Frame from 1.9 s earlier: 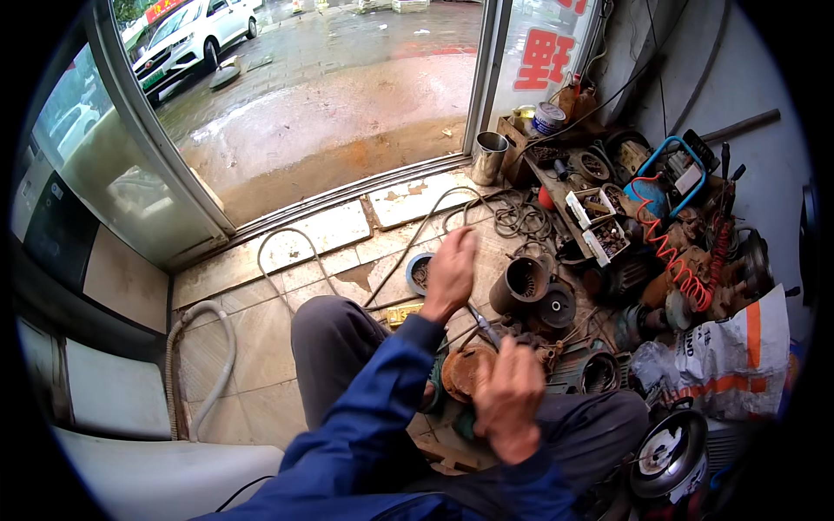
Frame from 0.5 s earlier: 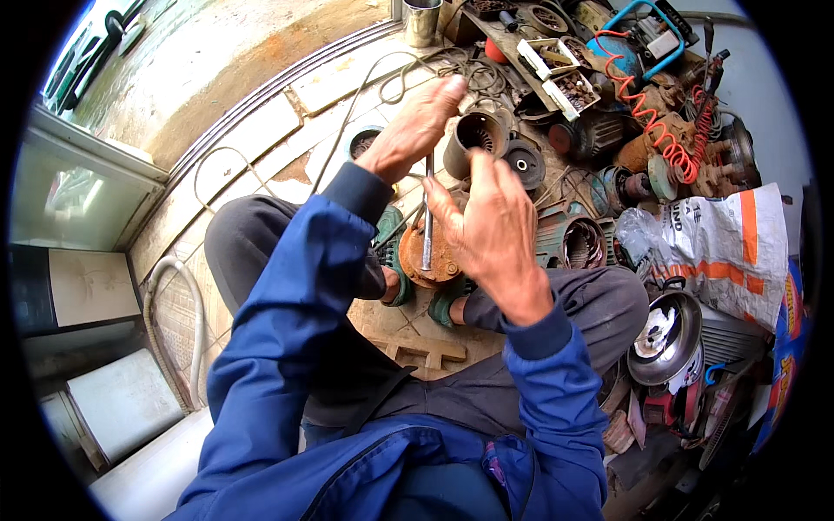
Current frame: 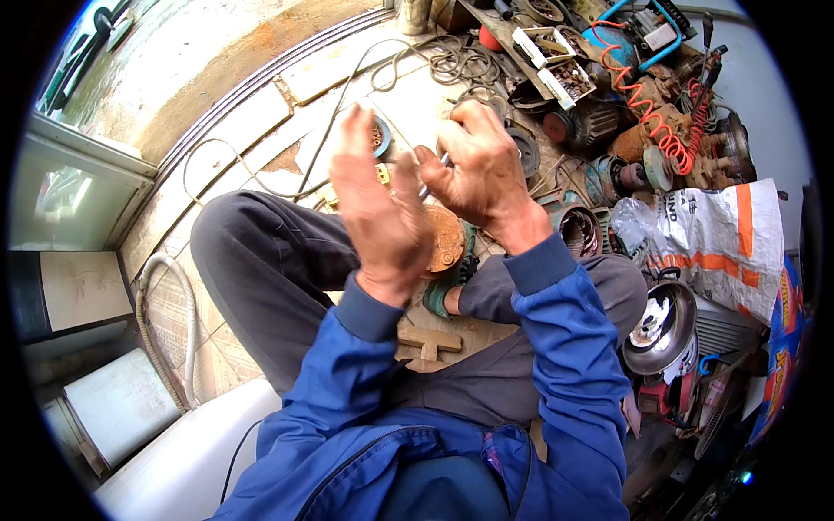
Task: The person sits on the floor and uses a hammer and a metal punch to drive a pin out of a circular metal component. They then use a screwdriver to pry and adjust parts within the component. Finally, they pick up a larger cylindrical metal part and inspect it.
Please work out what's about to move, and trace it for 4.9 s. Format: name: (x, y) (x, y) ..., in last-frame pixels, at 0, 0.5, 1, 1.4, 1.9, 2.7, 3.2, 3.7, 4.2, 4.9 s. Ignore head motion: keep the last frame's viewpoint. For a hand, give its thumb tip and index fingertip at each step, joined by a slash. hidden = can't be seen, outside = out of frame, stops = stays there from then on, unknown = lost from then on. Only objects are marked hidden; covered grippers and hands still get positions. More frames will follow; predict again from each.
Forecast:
T-handle socket wrench: (431, 180) (423, 167) (426, 186) (423, 168) (426, 168) (429, 168) (439, 177) (426, 199) (415, 200) (412, 181)
left hand: (408, 152)/(363, 113) (418, 58)/(413, 49) (428, 144)/(367, 102) (461, 54)/(452, 47) (479, 164)/(413, 112) (405, 86)/(402, 72) (549, 129)/(539, 126) (428, 223)/(435, 186) (430, 209)/(438, 190) (379, 97)/(394, 103)
right hand: (411, 150)/(449, 142) (424, 161)/(443, 97) (407, 133)/(429, 133) (411, 195)/(441, 189) (400, 141)/(420, 126) (412, 174)/(413, 173) (420, 166)/(402, 166) (436, 188)/(431, 153) (402, 155)/(440, 174) (390, 190)/(431, 172)

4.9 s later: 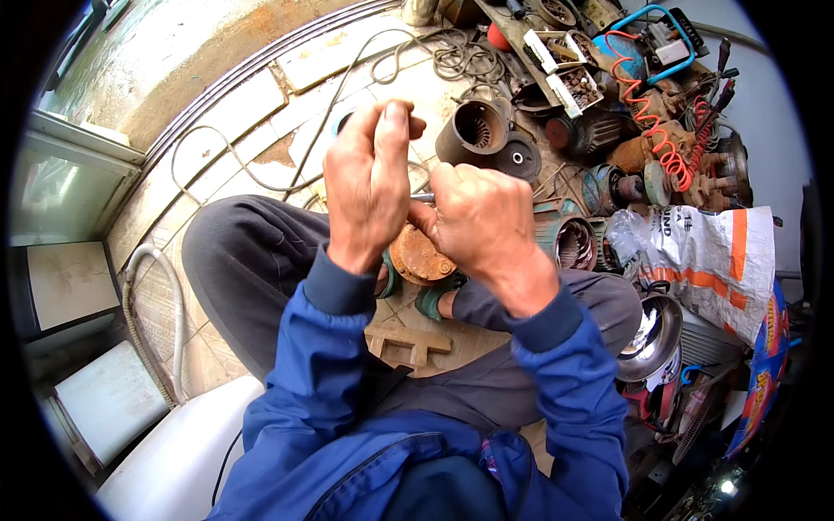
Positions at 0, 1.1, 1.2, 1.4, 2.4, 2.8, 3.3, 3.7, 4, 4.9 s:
T-handle socket wrench: (424, 199) (434, 170) (465, 132) (566, 167) (521, 283) (520, 284) (514, 321) (504, 283) (491, 327) (514, 285)
small rusty bolt: hidden (420, 84) (440, 86) (386, 79) hidden hidden hidden hidden hidden hidden
left hand: (395, 107)/(409, 111) (406, 80)/(432, 76) (411, 74)/(439, 65) (373, 88)/(393, 76) (414, 337)/(408, 322) (414, 336)/(409, 320) (419, 319)/(418, 306) (416, 285)/(417, 274) (413, 281)/(415, 272) (513, 265)/(521, 244)
right hand: (399, 205)/(443, 189) (450, 169)/(468, 180) (471, 149)/(484, 165) (569, 182)/(594, 192) (526, 291)/(545, 292) (528, 294)/(549, 294) (516, 319)/(530, 299) (512, 270)/(532, 274) (505, 310)/(521, 312) (489, 322)/(509, 293)

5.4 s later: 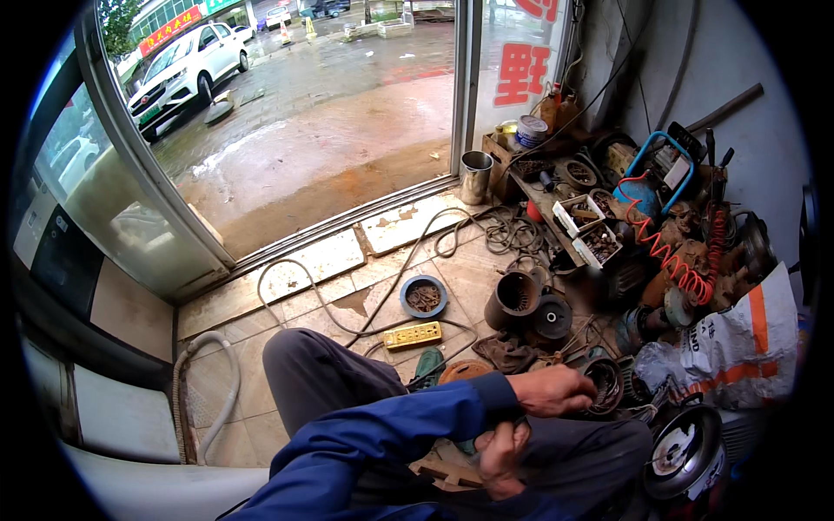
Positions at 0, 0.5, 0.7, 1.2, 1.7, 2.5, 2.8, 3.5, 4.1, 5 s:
T-handle socket wrench: (511, 419) (535, 395) (526, 412) (521, 418) (512, 419) (521, 415) (523, 388) (528, 412) (506, 418) (501, 415)
left hand: (583, 394)/(590, 377) (509, 415)/(513, 386) (503, 406)/(514, 390) (566, 351)/(565, 371) (503, 424)/(495, 380) (553, 347)/(561, 321) (531, 438)/(523, 390) (537, 350)/(542, 337) (557, 351)/(562, 338) (554, 340)/(556, 326)
right hand: (497, 417)/(489, 407) (509, 392)/(570, 368) (536, 379)/(567, 347) (498, 441)/(527, 407) (516, 377)/(522, 370) (510, 405)/(545, 368) (509, 383)/(527, 353) (525, 401)/(560, 370) (485, 438)/(502, 432) (492, 434)/(501, 445)

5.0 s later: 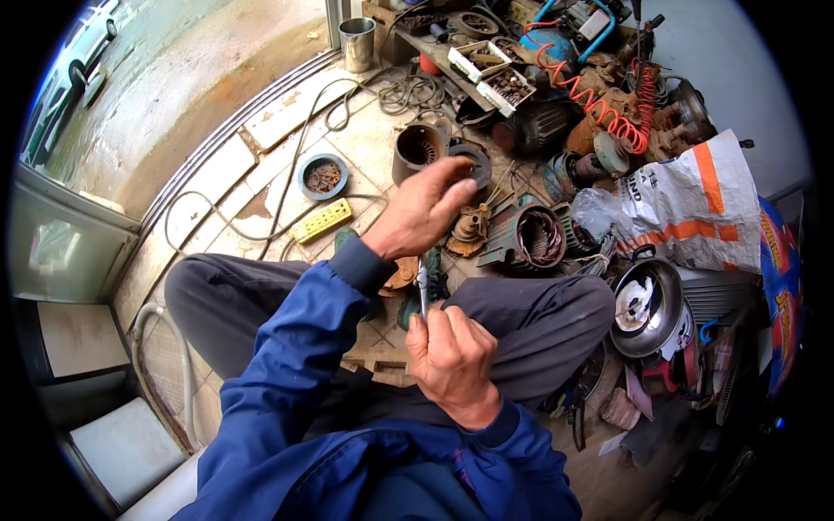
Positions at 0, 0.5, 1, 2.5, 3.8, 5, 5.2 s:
T-handle socket wrench: (424, 289) (448, 255) (435, 290) (438, 264) (426, 285) (409, 284) (422, 278)
left hand: (467, 184)/(467, 169) (463, 303)/(432, 241) (478, 202)/(488, 218) (440, 162)/(465, 177) (429, 274)/(417, 237) (409, 195)/(415, 169) (448, 185)/(455, 156)
right hand: (419, 315)/(434, 327) (442, 249)/(441, 212) (415, 309)/(442, 320) (438, 288)/(433, 265) (427, 267)/(441, 264) (407, 292)/(415, 294) (407, 275)/(411, 291)

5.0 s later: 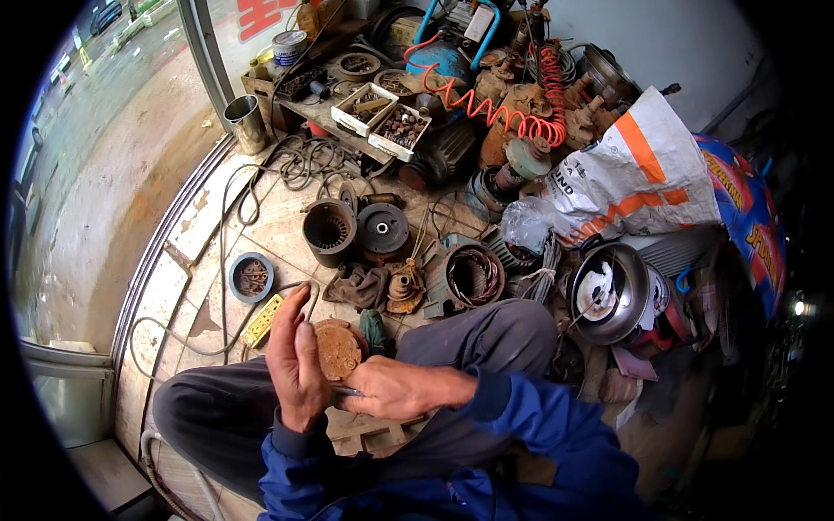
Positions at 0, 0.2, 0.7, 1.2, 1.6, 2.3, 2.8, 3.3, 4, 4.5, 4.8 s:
T-handle socket wrench: (347, 391) (354, 385) (364, 371) (372, 376) (403, 407) (378, 408) (392, 393) (402, 343) (372, 334) (371, 329) (376, 333)
left hand: (310, 323)/(309, 290) (344, 300)/(343, 262) (401, 291)/(401, 249) (388, 419)/(326, 363) (376, 384)/(373, 355) (391, 380)/(383, 377) (379, 372)/(383, 368) (402, 383)/(386, 347) (412, 390)/(406, 369) (340, 357)/(341, 341) (341, 342)/(310, 307)
right hand: (345, 402)/(356, 395) (337, 391)/(350, 397) (343, 370)/(346, 387) (377, 387)/(364, 367) (363, 386)/(376, 381) (351, 365)/(370, 385) (359, 375)/(372, 378) (376, 316)/(408, 323) (356, 307)/(375, 307) (344, 303)/(357, 297) (347, 319)/(359, 313)

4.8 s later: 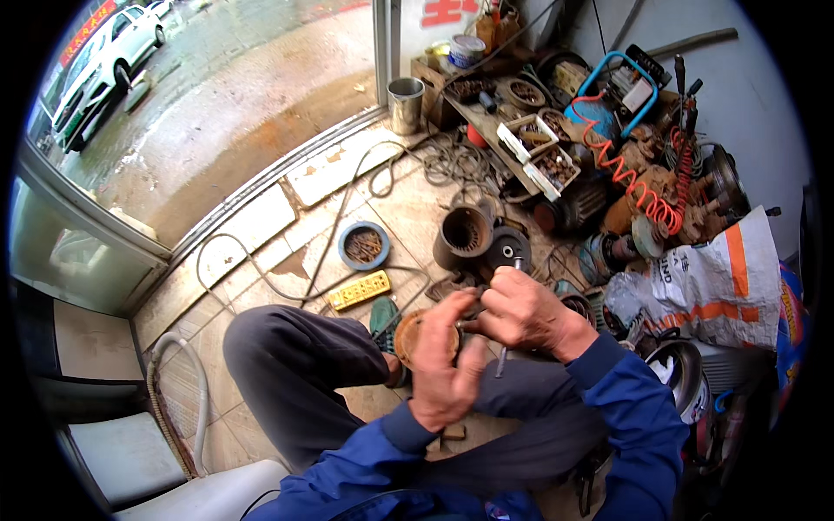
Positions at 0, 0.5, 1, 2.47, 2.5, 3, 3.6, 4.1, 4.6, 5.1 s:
T-handle socket wrench: (504, 341) (507, 311) (508, 280) (506, 291) (497, 292) (449, 303) (440, 311) (430, 319) (420, 327) (411, 335)
left hand: (483, 338)/(469, 297) (505, 285)/(493, 256) (504, 281)/(497, 254) (320, 273)/(349, 253) (308, 280)/(334, 261) (338, 295)/(350, 282) (396, 307)/(394, 283) (444, 283)/(426, 258) (438, 278)/(419, 249) (425, 304)/(427, 298)
right hand: (482, 319)/(498, 318) (485, 297)/(494, 300) (507, 295)/(519, 300) (505, 258)/(535, 282) (496, 258)/(525, 280) (446, 274)/(471, 286) (413, 290)/(436, 281) (427, 282)/(441, 281) (426, 276)/(440, 281) (383, 302)/(405, 296)

